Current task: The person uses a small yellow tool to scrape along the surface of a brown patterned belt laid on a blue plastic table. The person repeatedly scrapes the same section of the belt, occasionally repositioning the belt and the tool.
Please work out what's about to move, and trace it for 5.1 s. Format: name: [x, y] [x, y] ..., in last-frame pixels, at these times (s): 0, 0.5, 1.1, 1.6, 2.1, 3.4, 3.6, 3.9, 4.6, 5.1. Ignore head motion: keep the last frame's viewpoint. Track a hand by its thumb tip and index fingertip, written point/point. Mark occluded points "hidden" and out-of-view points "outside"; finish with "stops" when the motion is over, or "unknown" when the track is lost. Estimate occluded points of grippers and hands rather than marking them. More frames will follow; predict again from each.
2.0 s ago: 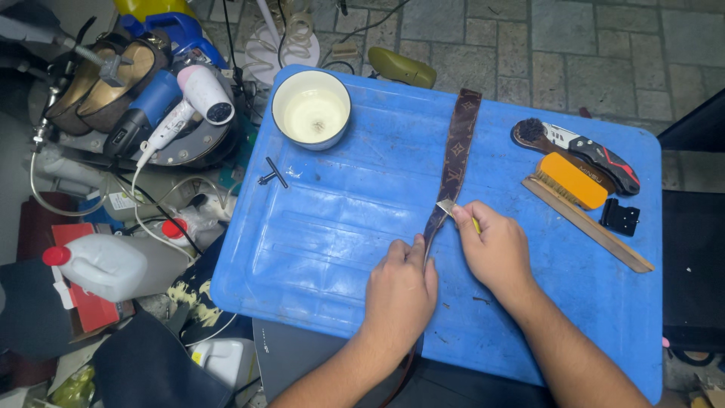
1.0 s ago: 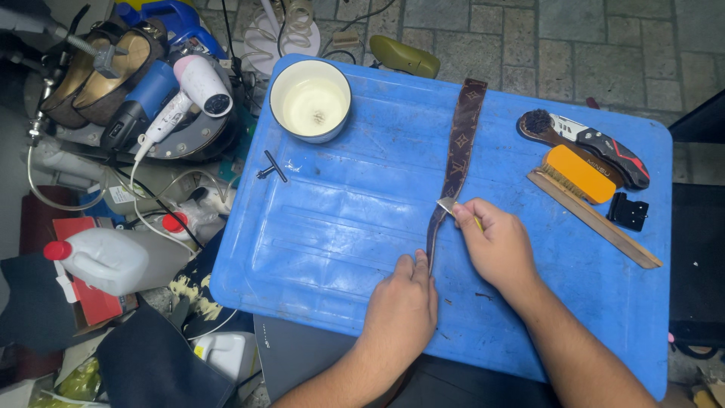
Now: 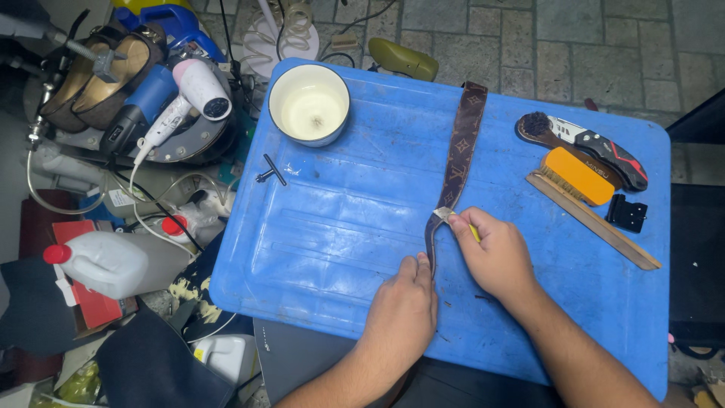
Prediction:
brown patterned belt: [429, 235] [431, 236] [439, 231] [441, 226] [448, 231] stops
small yellow scraper blade: [455, 220] [456, 220] [459, 214] [463, 202] [460, 216] [464, 223] [461, 230] [466, 223] stops
left hand: [430, 288]/[422, 256] [408, 203]/[443, 181] [443, 211]/[450, 195] [439, 207]/[443, 194] [441, 230]/[447, 212] stops
right hand: [453, 218]/[455, 227] [453, 219]/[456, 227] [450, 213]/[467, 222] [467, 199]/[468, 204] [467, 212]/[471, 215] [465, 217]/[463, 218] [464, 226]/[461, 233] [471, 217]/[469, 225] stops

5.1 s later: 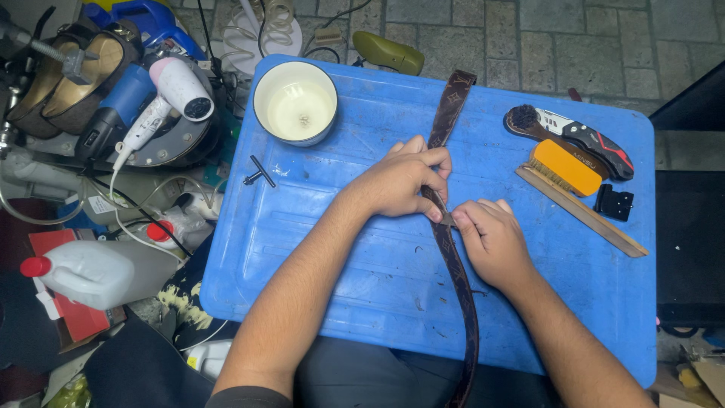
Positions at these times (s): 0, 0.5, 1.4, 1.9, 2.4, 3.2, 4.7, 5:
brown patterned belt: [441, 231] [441, 231] [446, 234] [444, 247] [448, 251] [456, 240] stops
small yellow scraper blade: [454, 220] [454, 222] [499, 199] [502, 189] [470, 259] [468, 254] [476, 243] [482, 239]
left hand: [437, 228]/[441, 207] [436, 229]/[440, 209] [440, 224]/[454, 207] [439, 235]/[449, 228] [445, 232]/[457, 216] [453, 234]/[460, 216] stops
right hand: [457, 212]/[457, 222] [457, 218]/[457, 227] [492, 204]/[490, 199] [499, 196]/[507, 186] [470, 269]/[478, 262] [469, 261]/[476, 262] [480, 248]/[488, 249] [491, 237]/[488, 238]

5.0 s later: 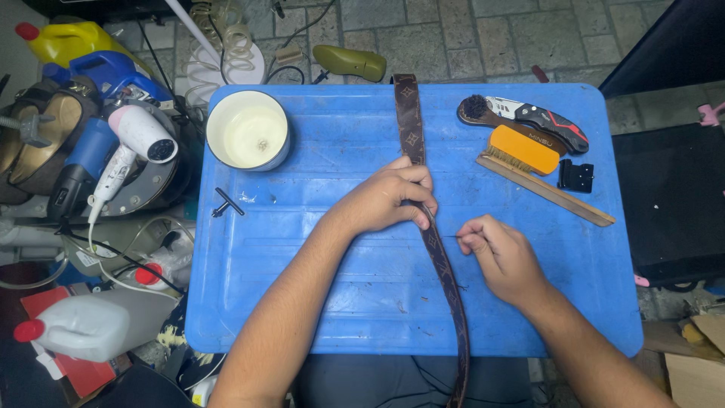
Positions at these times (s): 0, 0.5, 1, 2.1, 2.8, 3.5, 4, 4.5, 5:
brown patterned belt: [432, 240] [433, 238] [433, 238] [432, 240] [431, 239] [430, 240] [431, 239] [436, 238] [409, 235]
small yellow scraper blade: [458, 236] [454, 217] [451, 219] [446, 222] [443, 224] [451, 223] [470, 255] [476, 244] [432, 208]
left hand: [427, 231]/[435, 211] [429, 233]/[436, 209] [430, 232]/[434, 209] [428, 230]/[434, 209] [428, 231]/[434, 209] [425, 234]/[429, 212] [421, 223]/[425, 185] [423, 222]/[417, 168] [398, 180]/[403, 162]
right hand: [466, 234]/[464, 234] [447, 216]/[450, 214] [444, 216]/[444, 215] [444, 219]/[446, 220] [445, 223]/[448, 225] [458, 218]/[457, 222] [440, 259]/[447, 244] [449, 245]/[446, 231] [440, 206]/[429, 211]

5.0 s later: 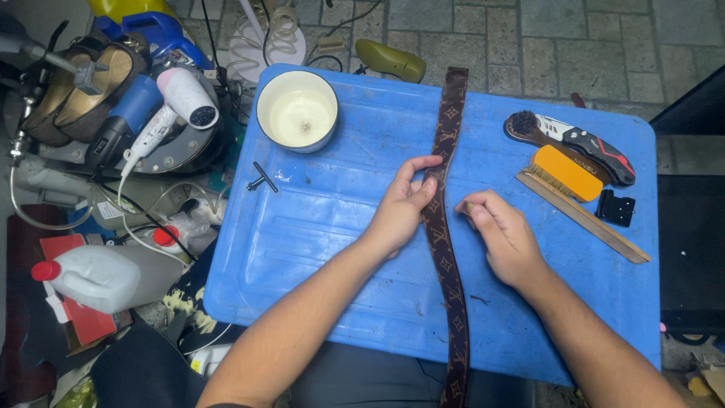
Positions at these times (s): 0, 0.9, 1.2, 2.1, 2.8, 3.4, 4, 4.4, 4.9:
brown patterned belt: [437, 233] [422, 231] [421, 231] [419, 229] [421, 231] stops
small yellow scraper blade: [466, 210] [444, 200] [444, 203] [449, 215] [437, 212] [442, 201] [437, 202] stops
left hand: [436, 177]/[442, 160] [433, 175]/[436, 174] [432, 177]/[435, 176] [422, 167]/[429, 167] [421, 169]/[421, 171] stops
right hand: [475, 209]/[461, 213] [447, 194]/[437, 202] [444, 198]/[435, 208] [445, 214]/[447, 203] [439, 214]/[444, 212] [445, 203]/[447, 203] [441, 201]/[445, 201] [440, 212]/[444, 211] [440, 208]/[442, 210]

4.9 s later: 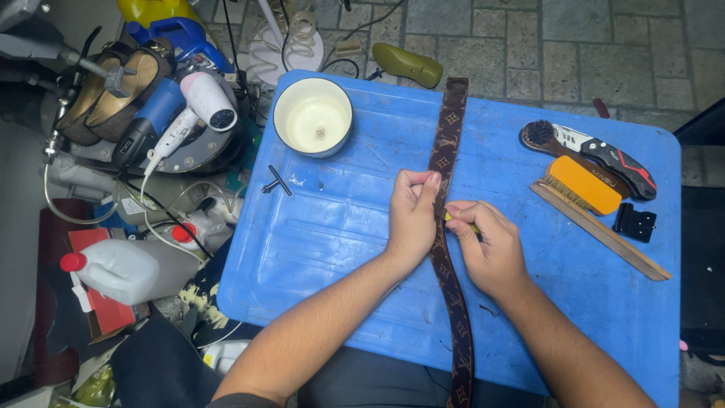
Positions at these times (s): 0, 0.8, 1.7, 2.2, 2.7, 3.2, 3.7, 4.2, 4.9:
brown patterned belt: [438, 243] [441, 242] [442, 244] [442, 244] [447, 242] [450, 241] [439, 242] [424, 238] [420, 235]
small yellow scraper blade: [450, 218] [452, 213] [456, 211] [462, 205] [459, 206] [464, 204] [488, 189] [459, 208] [442, 199]
left hand: [435, 176]/[434, 179] [436, 178]/[434, 179] [437, 176]/[435, 179] [431, 175]/[432, 178] [430, 178]/[426, 174] [434, 181]/[427, 164] [426, 180]/[423, 171] [429, 165]/[430, 160] [431, 168]/[431, 161]
right hand: [454, 219]/[456, 221] [454, 215]/[458, 215] [455, 210]/[459, 211] [460, 204]/[459, 203] [462, 208]/[464, 207] [466, 205]/[469, 204] [484, 192]/[485, 180] [465, 203]/[456, 205] [443, 201]/[436, 206]

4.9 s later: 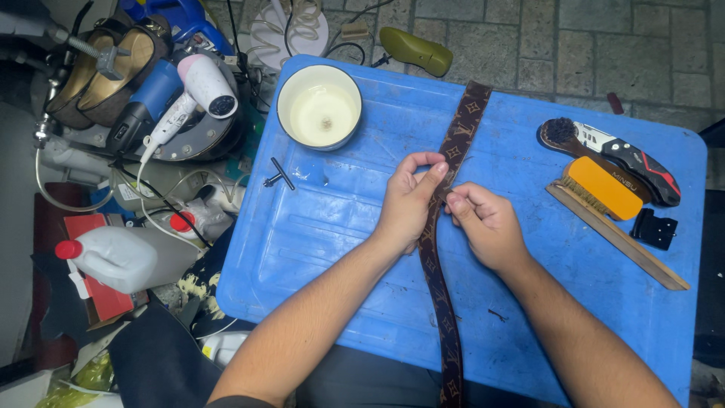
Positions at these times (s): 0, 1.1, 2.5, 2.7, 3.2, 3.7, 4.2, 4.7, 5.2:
brown patterned belt: [428, 236] [431, 235] [433, 235] [429, 234] [447, 229] [434, 230] stops
small yellow scraper blade: [452, 199] [452, 198] [453, 200] [444, 220] [483, 194] [458, 199] [456, 203] [456, 200] [451, 208]
left hand: [443, 167]/[443, 160] [443, 163]/[444, 158] [445, 164]/[444, 160] [443, 161]/[442, 157] [437, 184]/[450, 196] [437, 178]/[453, 204] [439, 178]/[456, 202] [437, 177]/[455, 198] [439, 178]/[456, 196]
right hand: [453, 201]/[446, 206] [455, 196]/[448, 205] [453, 198]/[446, 207] [444, 218]/[442, 227] [491, 186]/[478, 193] [459, 195]/[450, 202] [456, 203]/[448, 208] [457, 197]/[449, 209] [453, 208]/[445, 214]

